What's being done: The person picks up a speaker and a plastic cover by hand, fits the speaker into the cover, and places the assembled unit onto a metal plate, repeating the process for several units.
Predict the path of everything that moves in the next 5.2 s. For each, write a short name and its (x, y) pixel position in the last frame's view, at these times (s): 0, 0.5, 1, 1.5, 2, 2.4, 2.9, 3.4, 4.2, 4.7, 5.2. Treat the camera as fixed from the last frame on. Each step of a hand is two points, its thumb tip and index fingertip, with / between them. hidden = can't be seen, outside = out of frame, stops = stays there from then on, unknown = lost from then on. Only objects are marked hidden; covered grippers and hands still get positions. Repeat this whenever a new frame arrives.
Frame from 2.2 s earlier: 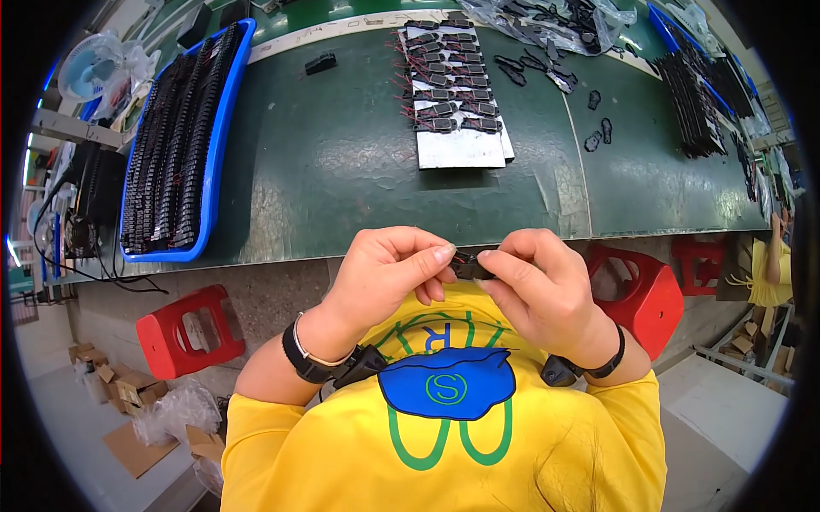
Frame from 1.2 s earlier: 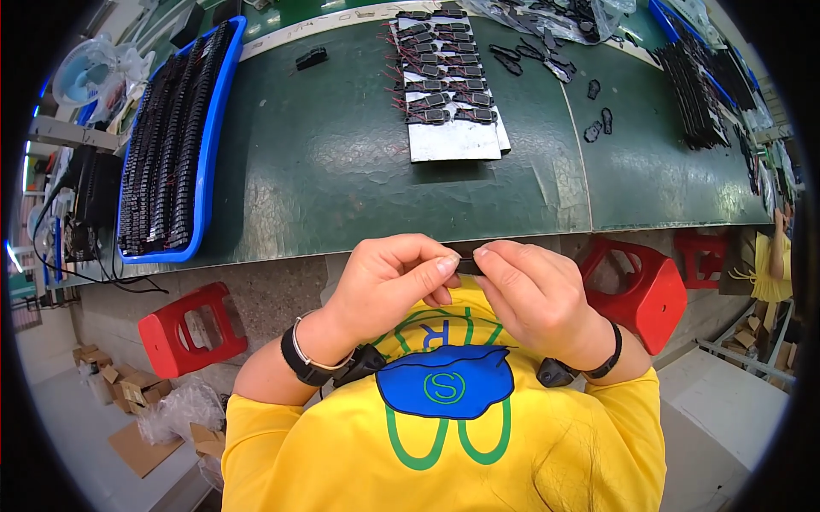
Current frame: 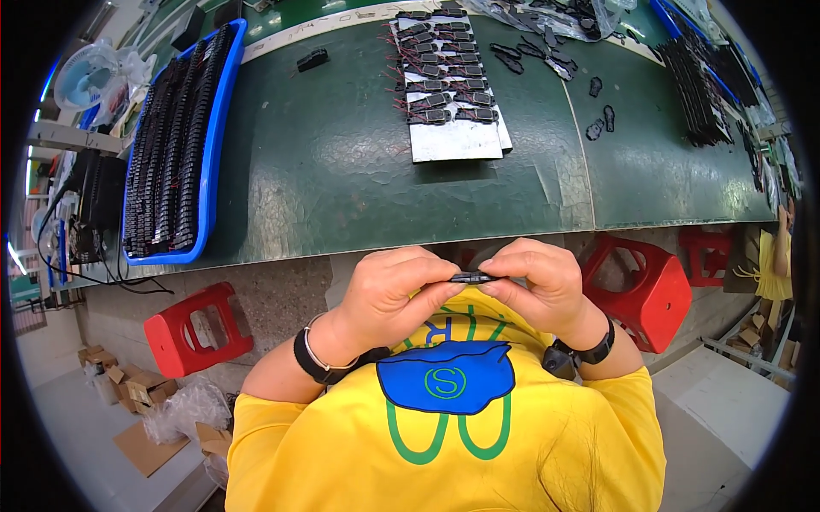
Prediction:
black speaker with cover: (471, 276) (470, 286) (465, 289) (458, 290) (460, 284) (457, 277) (453, 272) (461, 272) (310, 71) (313, 65) (313, 65)
small speaker with red wires: (430, 116) (430, 116) (430, 116) (430, 116) (430, 116) (430, 116) (430, 116) (430, 116) (430, 116) (430, 116) (424, 137)
left hand: (454, 288)/(455, 275) (449, 293)/(452, 285) (441, 298)/(446, 288) (440, 298)/(451, 285) (436, 294)/(444, 282) (446, 292)/(452, 270) (444, 280)/(450, 264) (432, 278)/(444, 268) (304, 79)/(297, 73) (361, 107)/(359, 90) (421, 148)/(426, 125)
right hand: (483, 289)/(486, 271) (482, 292)/(483, 278) (471, 299)/(474, 280) (469, 297)/(469, 287) (470, 291)/(472, 275) (471, 285)/(473, 274) stops

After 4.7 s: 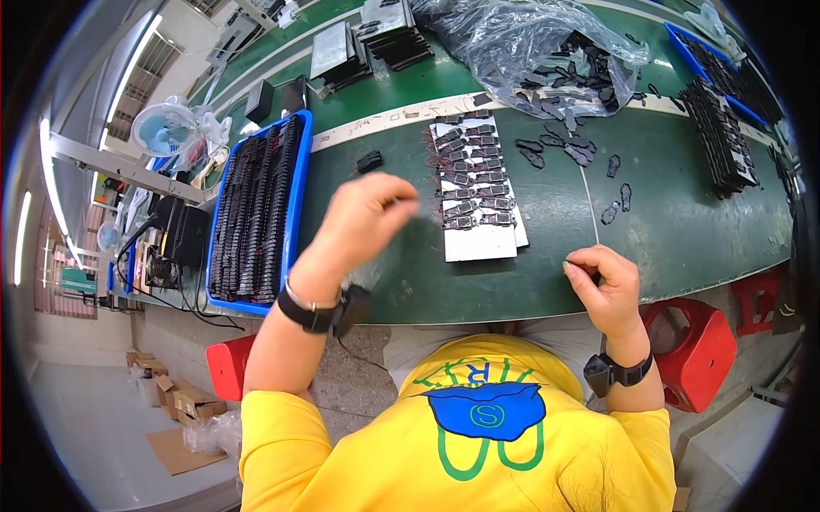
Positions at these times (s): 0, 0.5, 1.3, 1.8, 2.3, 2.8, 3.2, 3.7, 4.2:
small speaker with red wires: (461, 223) (455, 239) (458, 273) (472, 318) (482, 329) stops
left hand: (408, 209)/(406, 194) (456, 245)/(459, 226) (447, 279)/(453, 254) (464, 330)/(460, 279) (467, 322)/(473, 314) (474, 340)/(478, 329) (466, 338)/(472, 326) (471, 327)/(480, 321) (468, 326)/(474, 332)
right hand: (570, 268)/(574, 263) (571, 267)/(574, 263) (479, 291)/(483, 270) (494, 321)/(489, 307) (488, 336)/(488, 317) (492, 339)/(492, 318) (493, 346)/(489, 335) (500, 345)/(496, 333) (500, 348)/(493, 344)

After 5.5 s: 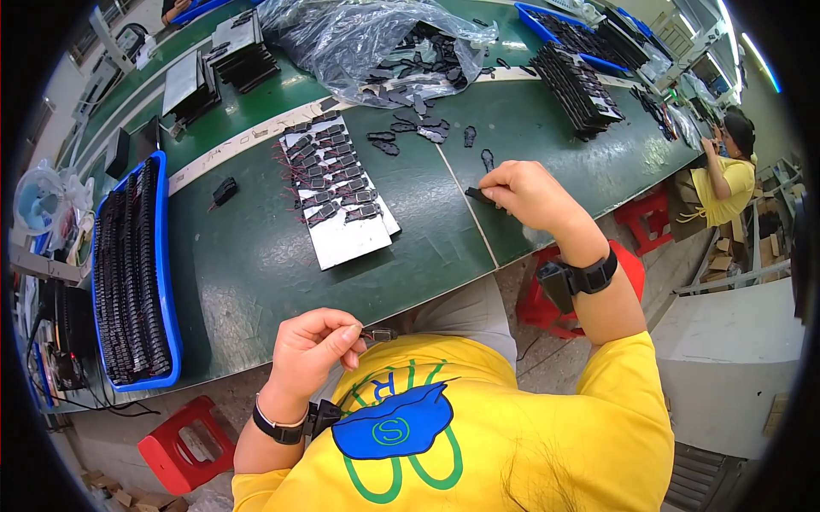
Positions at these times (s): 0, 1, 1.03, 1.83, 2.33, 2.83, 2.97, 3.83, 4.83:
small speaker with red wires: hidden (380, 315) (380, 316) (390, 325) (391, 325) (394, 331) (388, 336) (387, 346) (256, 214)
black plastic cover: (478, 195) (461, 224) (456, 235) (399, 326) (399, 327) (397, 332) (390, 336) (389, 346) (259, 214)
right hand: (489, 188)/(483, 185) (469, 238)/(463, 216) (464, 249)/(456, 226) (418, 328)/(406, 312) (417, 329)/(408, 315) (417, 332)/(407, 318) (414, 333)/(404, 322) (402, 347)/(401, 336) (404, 254)/(402, 244)

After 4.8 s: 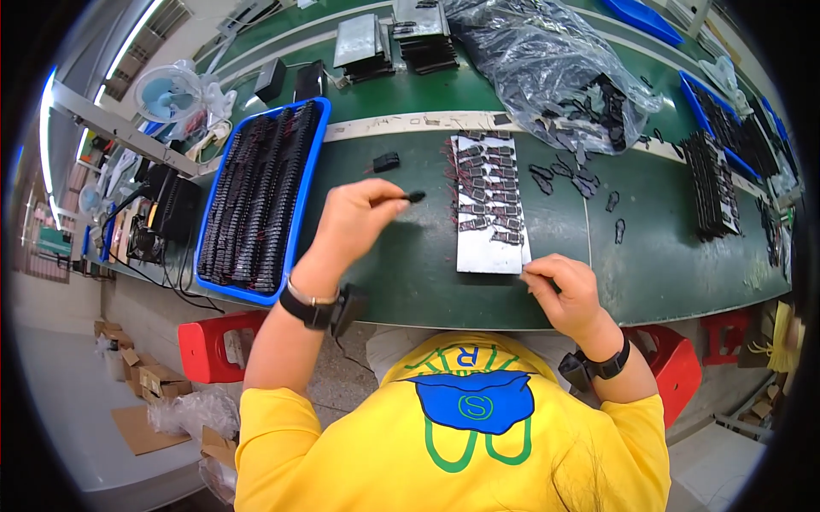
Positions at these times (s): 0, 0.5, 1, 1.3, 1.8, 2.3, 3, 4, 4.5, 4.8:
small speaker with red wires: (414, 196) (381, 169) stops
small speaker with red wires: (509, 237) (509, 237) (509, 237) (507, 237) (507, 276) (497, 286) (500, 287) (498, 290) (483, 309) (475, 313)
black plastic cover: (416, 197) (384, 170) stops
left hand: (407, 212)/(404, 204) (374, 177)/(369, 165) (462, 249)/(468, 235) (470, 272)/(477, 262) (485, 278)/(489, 265) (482, 278)/(485, 273) (484, 303)/(491, 290) (482, 285)/(486, 288) (458, 292)/(462, 294) (451, 296)/(455, 298)
right hand: (526, 282)/(529, 275) (538, 272)/(543, 268) (534, 263)/(539, 256) (515, 244)/(525, 236) (508, 290)/(516, 284) (499, 306)/(504, 284) (502, 305)/(503, 284) (505, 308)/(506, 295) (630, 237)/(631, 222) (625, 236)/(616, 224)

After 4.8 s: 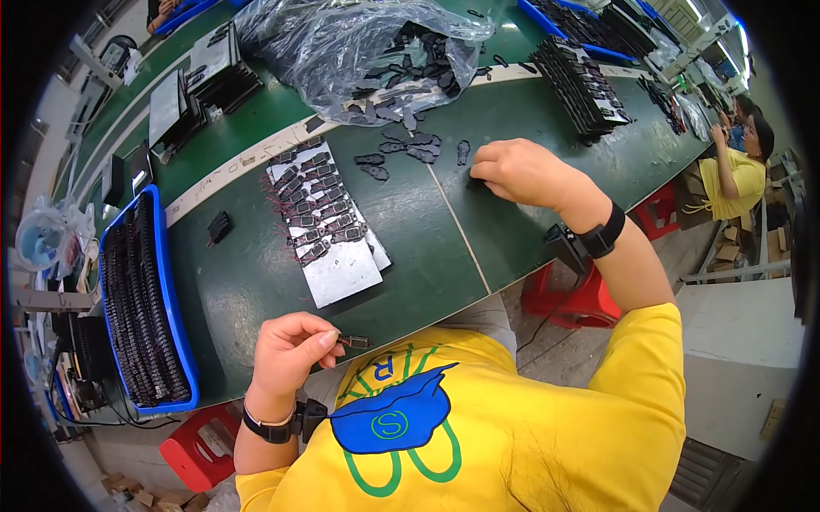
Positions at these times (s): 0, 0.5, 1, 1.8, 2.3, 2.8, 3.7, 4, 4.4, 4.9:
small speaker with red wires: (356, 342) (358, 345) (356, 340) (351, 313) (347, 316) (351, 319) (346, 332) (350, 338) (351, 337) (227, 237)
black plastic cover: (477, 182) (484, 182) (487, 189) (369, 315) (360, 315) (361, 317) (350, 332) (353, 338) (355, 337) (228, 236)
left hand: (328, 334)/(334, 333) (329, 335)/(335, 335) (329, 332)/(333, 332) (337, 306)/(348, 307) (338, 307)/(354, 308) (340, 313)/(355, 311) (343, 339)/(336, 329) (349, 343)/(341, 332) (345, 340)/(339, 326) (230, 241)/(225, 235)
right hand: (496, 182)/(480, 173) (498, 185)/(489, 176) (498, 197)/(496, 183) (387, 320)/(374, 305) (384, 319)/(368, 303) (386, 318)/(372, 305) (373, 332)/(366, 317) (372, 334)/(369, 326) (372, 330)/(365, 323) (387, 258)/(384, 241)

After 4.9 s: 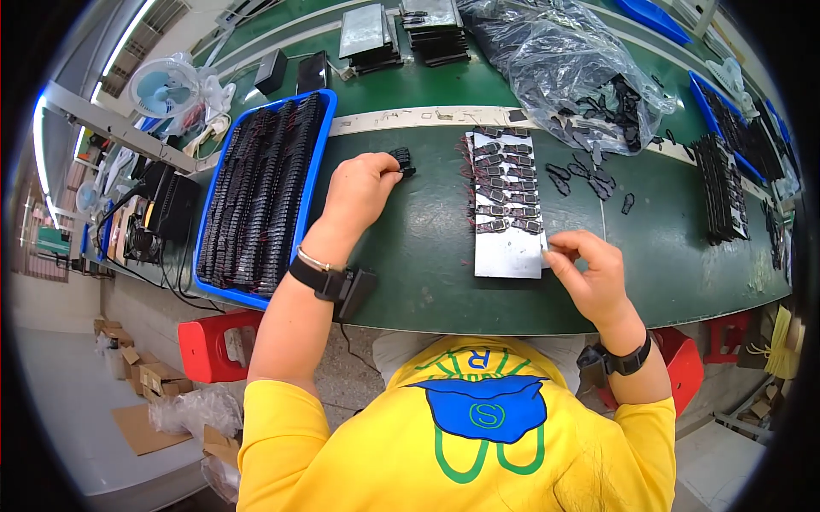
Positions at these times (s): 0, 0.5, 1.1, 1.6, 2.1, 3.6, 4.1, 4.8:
small speaker with red wires: (528, 225) (528, 226) (517, 277) (510, 287) (510, 296) (494, 310) (468, 314) (484, 321)
bunch of black plastic covers: (601, 183) (601, 183) (601, 183) (601, 183) (601, 183) (601, 183) (576, 186) (599, 220)
left hand: (398, 177)/(395, 169) (394, 181)/(389, 164) (493, 276)/(499, 268) (494, 288)/(498, 276) (496, 311)/(502, 299) (470, 293)/(475, 293) (444, 300)/(450, 300) (459, 305)/(465, 303)
right hand: (547, 261)/(552, 246) (539, 238)/(544, 223) (524, 287)/(535, 269) (517, 305)/(522, 285) (517, 310)/(520, 294) (579, 229)/(585, 212) (584, 196)/(577, 189) (605, 233)/(610, 226)

